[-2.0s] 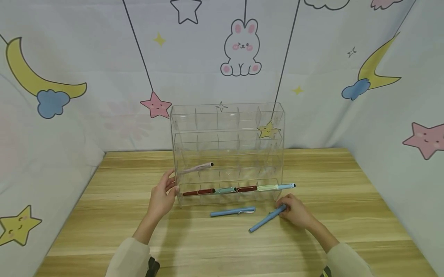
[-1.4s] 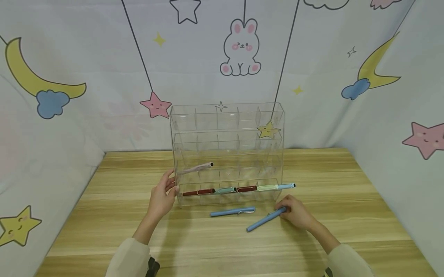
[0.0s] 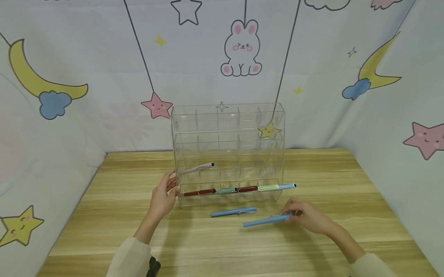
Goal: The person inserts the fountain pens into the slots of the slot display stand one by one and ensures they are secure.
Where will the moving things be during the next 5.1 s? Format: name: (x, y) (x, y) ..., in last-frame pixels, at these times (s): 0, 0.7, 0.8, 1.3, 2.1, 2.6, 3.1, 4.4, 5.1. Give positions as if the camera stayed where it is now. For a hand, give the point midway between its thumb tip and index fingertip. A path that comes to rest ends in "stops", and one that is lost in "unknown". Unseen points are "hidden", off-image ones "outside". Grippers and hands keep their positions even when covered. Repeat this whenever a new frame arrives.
blue fountain pen: (268, 220) (260, 189) (259, 185) (244, 167) (225, 166) (218, 167) stops
right hand: (277, 216) (272, 188) (270, 183) (254, 167) (233, 164) (226, 163) (230, 165) (233, 165) (250, 191)

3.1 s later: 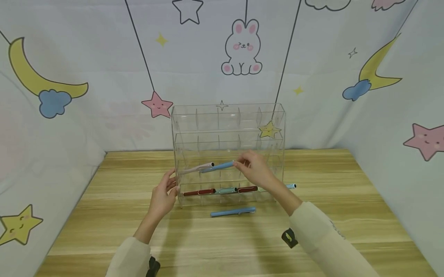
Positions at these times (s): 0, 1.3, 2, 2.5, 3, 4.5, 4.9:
blue fountain pen: (234, 212) (234, 212) (234, 212) (234, 212) (234, 212) (235, 215) (242, 217)
right hand: (231, 165) (233, 165) (250, 191) (250, 210) (246, 209) (247, 213) (252, 212)

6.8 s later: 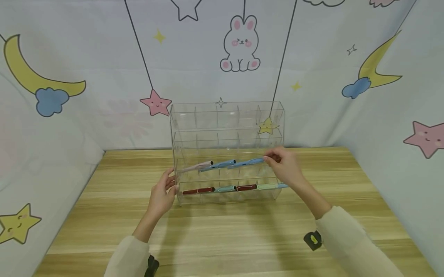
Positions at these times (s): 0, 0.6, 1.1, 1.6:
blue fountain pen: (248, 163) (239, 164) stops
right hand: (259, 158) (247, 159) (248, 161) (255, 160)

